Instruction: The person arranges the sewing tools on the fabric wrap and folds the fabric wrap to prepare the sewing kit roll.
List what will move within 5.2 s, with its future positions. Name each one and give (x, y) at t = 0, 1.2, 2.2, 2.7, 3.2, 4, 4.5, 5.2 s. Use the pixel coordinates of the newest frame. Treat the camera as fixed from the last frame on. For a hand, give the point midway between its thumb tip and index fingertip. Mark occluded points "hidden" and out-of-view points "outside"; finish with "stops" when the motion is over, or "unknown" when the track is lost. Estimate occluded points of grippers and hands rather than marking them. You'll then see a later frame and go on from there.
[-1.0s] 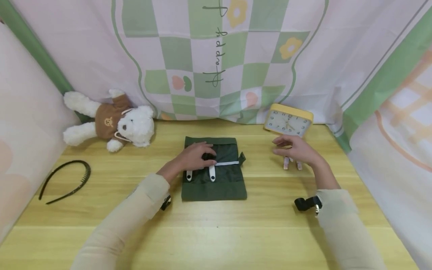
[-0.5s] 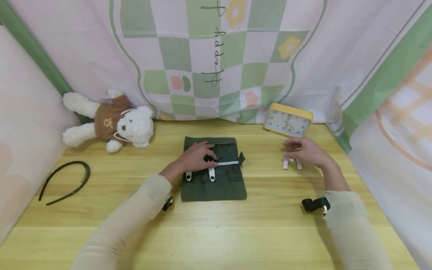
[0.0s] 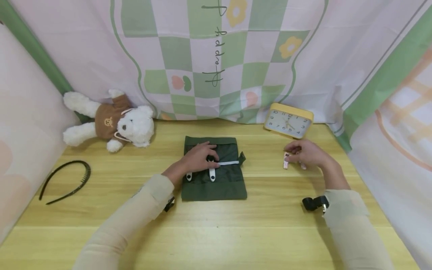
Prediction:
pale pink clip: (286, 160) (277, 151) (257, 143) (246, 141) (233, 145) (223, 152) (220, 154) (220, 159)
right hand: (293, 155) (287, 145) (267, 137) (255, 135) (242, 139) (232, 146) (229, 148) (227, 151)

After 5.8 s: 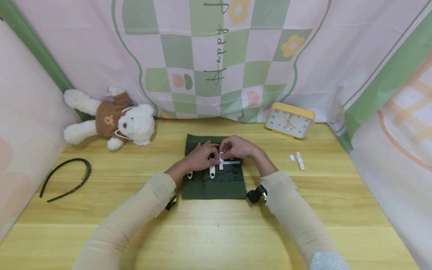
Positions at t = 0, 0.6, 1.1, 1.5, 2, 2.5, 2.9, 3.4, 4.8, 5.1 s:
small round white clip: (292, 157) (292, 157) (292, 157) (292, 157) (292, 157) (292, 157) (292, 157) (292, 157) (269, 144) (265, 144)
left hand: (228, 163) (228, 162) (230, 156) (230, 156) (234, 157) (236, 157) (237, 161) (237, 161) (234, 165) (234, 165)
right hand: (230, 156) (230, 158) (239, 146) (260, 146) (281, 147) (293, 151) (299, 154) (300, 158) (278, 145) (273, 145)

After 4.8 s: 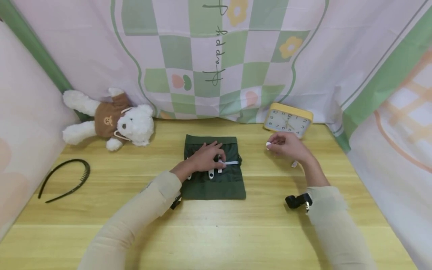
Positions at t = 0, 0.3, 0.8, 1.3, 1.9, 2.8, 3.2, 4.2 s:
small round white clip: (268, 145) (264, 144) (252, 145) (242, 145) (231, 145) (227, 149) (226, 151) (227, 154)
right hand: (277, 145) (272, 146) (260, 146) (251, 146) (240, 144) (236, 149) (235, 150) (236, 153)

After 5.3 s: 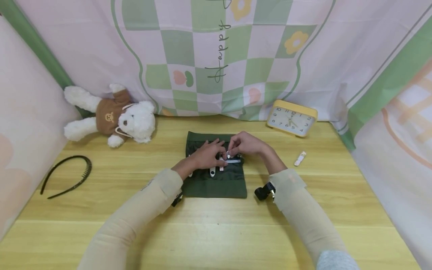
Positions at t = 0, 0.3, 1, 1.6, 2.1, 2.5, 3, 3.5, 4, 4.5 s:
left hand: (235, 163) (235, 163) (235, 163) (236, 161) (240, 158) (241, 156) (242, 155) unknown
right hand: (237, 153) (238, 153) (238, 157) (240, 149) (265, 143) (281, 142) (303, 143) (309, 151) (307, 155) (305, 149)

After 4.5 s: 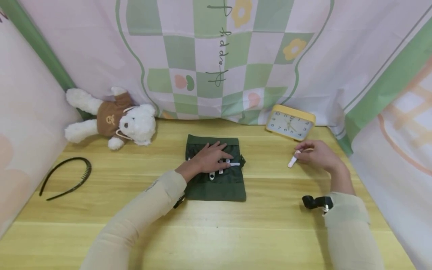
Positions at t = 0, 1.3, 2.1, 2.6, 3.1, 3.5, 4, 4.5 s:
long white clip: (294, 159) (268, 146) (245, 143) (236, 150) (235, 155) (235, 159) (234, 163) (235, 163)
right hand: (303, 153) (276, 138) (254, 136) (245, 142) (243, 148) (243, 151) stops

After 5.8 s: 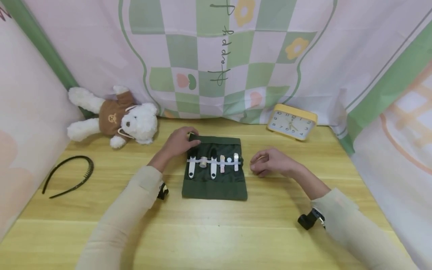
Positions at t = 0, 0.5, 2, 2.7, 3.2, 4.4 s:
dark green fabric wrap: (215, 168) (215, 168) (216, 165) (216, 166) (217, 166) (219, 158)
pale pink clip: (222, 164) (222, 164) (223, 160) (223, 158) (222, 159) (220, 149)
small round white clip: (229, 160) (229, 160) (228, 155) (227, 152) (226, 152) (219, 143)
long white clip: (236, 162) (236, 162) (235, 156) (233, 151) (232, 150) (223, 139)
left hand: (208, 138) (201, 133) (195, 139) (190, 146) (188, 151) (198, 159)
right hand: (260, 166) (257, 175) (256, 171) (254, 164) (255, 171) (250, 150)

